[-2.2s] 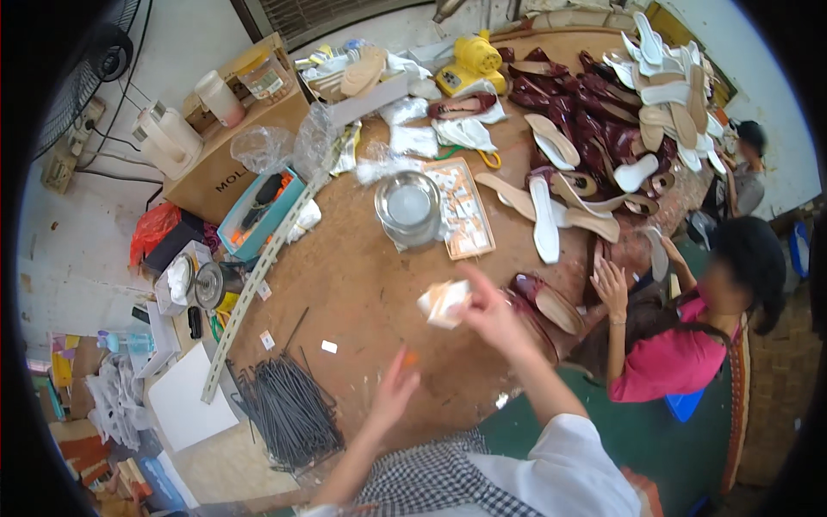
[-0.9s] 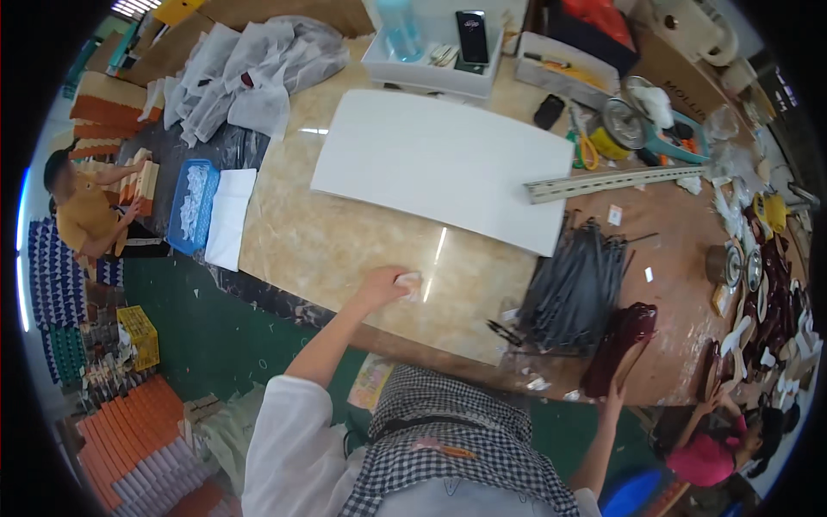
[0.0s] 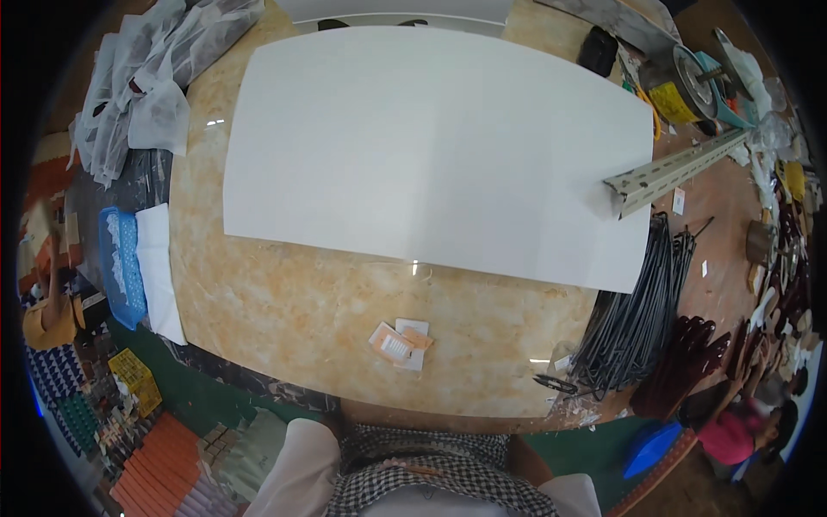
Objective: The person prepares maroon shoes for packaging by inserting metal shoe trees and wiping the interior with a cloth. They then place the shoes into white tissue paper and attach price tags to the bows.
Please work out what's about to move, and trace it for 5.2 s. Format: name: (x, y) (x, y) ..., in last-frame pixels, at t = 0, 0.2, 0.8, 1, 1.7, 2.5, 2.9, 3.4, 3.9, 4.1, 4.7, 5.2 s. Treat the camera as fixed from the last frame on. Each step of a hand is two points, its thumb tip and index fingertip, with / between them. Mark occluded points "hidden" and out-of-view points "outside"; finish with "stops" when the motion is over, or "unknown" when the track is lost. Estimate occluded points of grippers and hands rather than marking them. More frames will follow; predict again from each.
bunch of paper price tags: (401, 344) (401, 344) (401, 344) (401, 344) (401, 344) (401, 344) (401, 344) (562, 302) (566, 324) stops
maroon flat shoe with bow: (691, 362) (691, 362) (691, 362) (689, 366) (669, 353) (296, 315) (370, 386) (365, 379) stops
maroon flat shoe with bow: hidden hidden hidden hidden (696, 404) (425, 374) stops
maroon flat shoe with bow: hidden hidden hidden hidden hidden (572, 408) (475, 384) stops
black thread snips: (556, 384) (556, 384) (556, 384) (556, 384) (556, 384) (556, 384) (556, 384) (556, 384) (590, 388) (598, 395) stops
orange and white price tag: hidden hidden hidden hidden hidden hidden hidden hidden (531, 336) (536, 345) (525, 372) (532, 380)
left hand: (351, 399)/(347, 398) (343, 389)/(339, 388) (334, 396)/(332, 379) (422, 334)/(438, 312) (539, 424)/(568, 382) (296, 329)/(286, 297) (378, 361)/(378, 340) (526, 345)/(547, 331) (520, 334)/(526, 318) (528, 340)/(537, 327) (533, 371)/(533, 358) (530, 378)/(534, 367)
right hand: (487, 395)/(488, 392) (482, 387)/(483, 383) (584, 441)/(575, 432) (674, 411)/(688, 398) (663, 398)/(667, 390) (583, 395)/(588, 383) (566, 379)/(572, 367) (600, 393)/(607, 383) (580, 390)/(593, 383) (597, 397)/(607, 395) (588, 396)/(591, 391) (575, 399)/(584, 382)

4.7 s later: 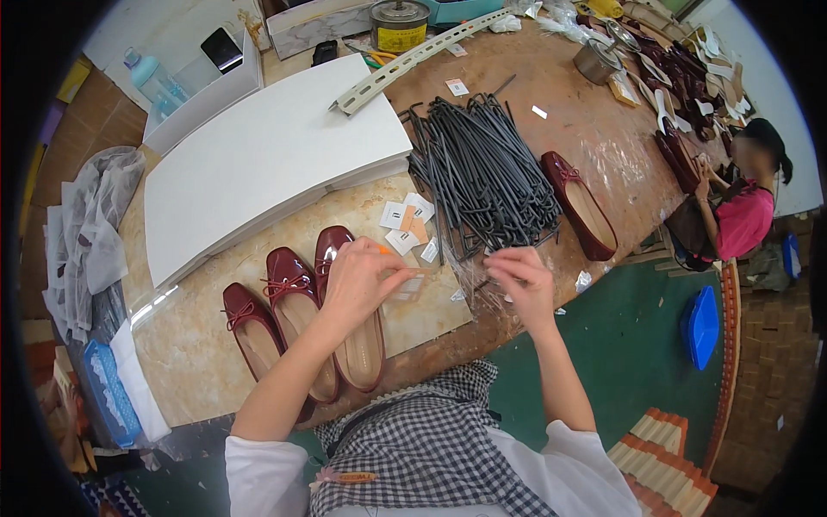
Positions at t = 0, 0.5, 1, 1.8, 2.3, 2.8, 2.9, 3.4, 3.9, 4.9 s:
orange and white price tag: (406, 283) (408, 281) (404, 302) (394, 348) hidden hidden hidden hidden hidden (369, 338)
left hand: (409, 276)/(403, 266) (399, 277)/(401, 268) (389, 309)/(396, 289) (388, 355)/(390, 339) (374, 372)/(367, 361) (330, 328)/(324, 312) (330, 328)/(323, 312) (331, 328)/(324, 311) (332, 328)/(325, 312) (327, 317)/(338, 322)
right hand: (498, 270)/(493, 262) (452, 263)/(442, 240) (417, 299)/(423, 291) (409, 352)/(414, 342) (394, 364)/(376, 344) (347, 287)/(345, 282) (346, 287)/(344, 283) (345, 292)/(341, 287) (348, 301)/(342, 295) (362, 332)/(357, 326)

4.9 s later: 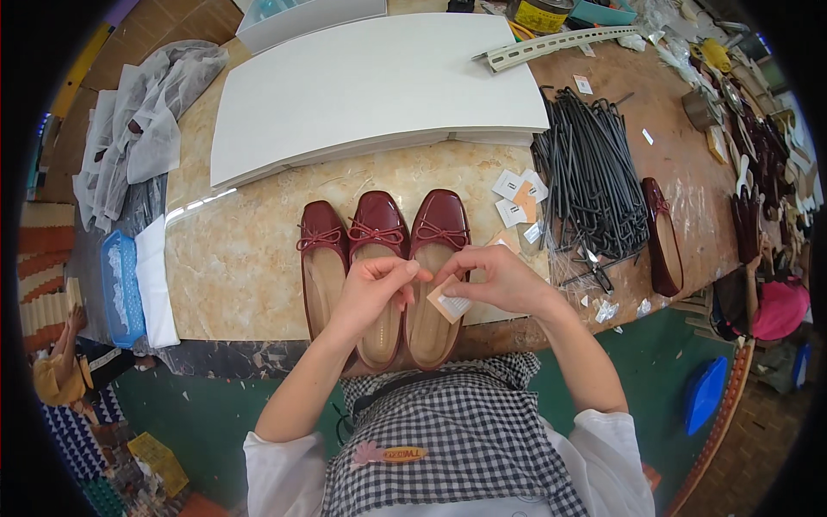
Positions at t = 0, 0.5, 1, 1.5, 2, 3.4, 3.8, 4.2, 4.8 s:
orange and white price tag: (448, 301) (431, 279) (439, 293) (436, 299) (437, 275) stops
orange and white price tag: hidden hidden hidden hidden hidden hidden hidden (541, 268) (438, 296)
left hand: (414, 268)/(423, 276) (421, 280)/(422, 276) (419, 281)/(420, 278) (417, 283)/(418, 278) (493, 201)/(512, 181) (562, 304)/(562, 296) (566, 304)/(564, 297) (532, 284)/(537, 276) (436, 300)/(444, 276)
right hand: (448, 293)/(443, 286) (439, 277)/(440, 271) (438, 281)/(440, 277) (431, 287)/(431, 280) (583, 232)/(585, 227) (570, 232)/(574, 226) (582, 226)/(584, 224) (590, 259)/(587, 251) (469, 298)/(474, 289)

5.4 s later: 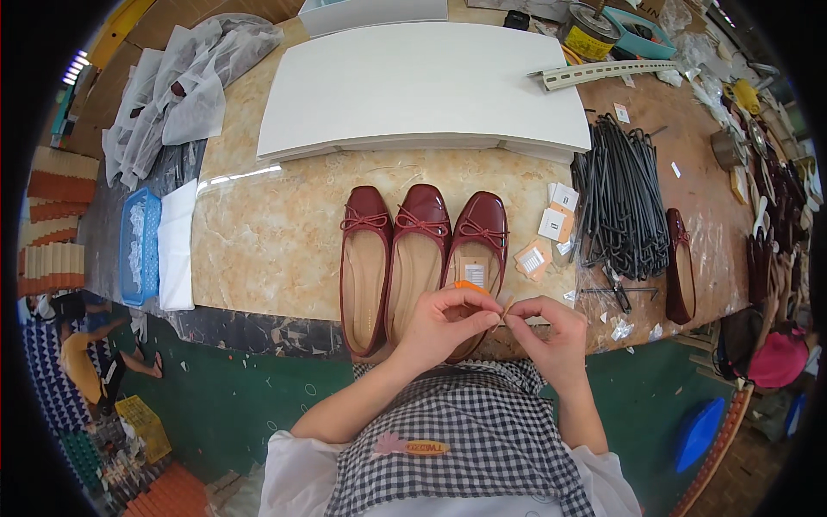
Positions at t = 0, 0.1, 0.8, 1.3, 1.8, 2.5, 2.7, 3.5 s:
orange and white price tag: (494, 319) (489, 310) (470, 258) (457, 225) (442, 219) (440, 215) (440, 217) (413, 200)
left hand: (495, 317)/(496, 310) (484, 319)/(486, 311) (402, 229)/(398, 218) (395, 198)/(403, 210) (422, 201)/(423, 200) (417, 202)/(420, 201) (417, 202)/(420, 202) (494, 204)/(494, 184)
right hand: (510, 321)/(513, 306) (509, 314)/(512, 287) (438, 228)/(438, 224) (448, 196)/(439, 209) (446, 199)/(443, 196) (439, 195)/(436, 194) (434, 199)/(432, 197) (609, 251)/(610, 251)

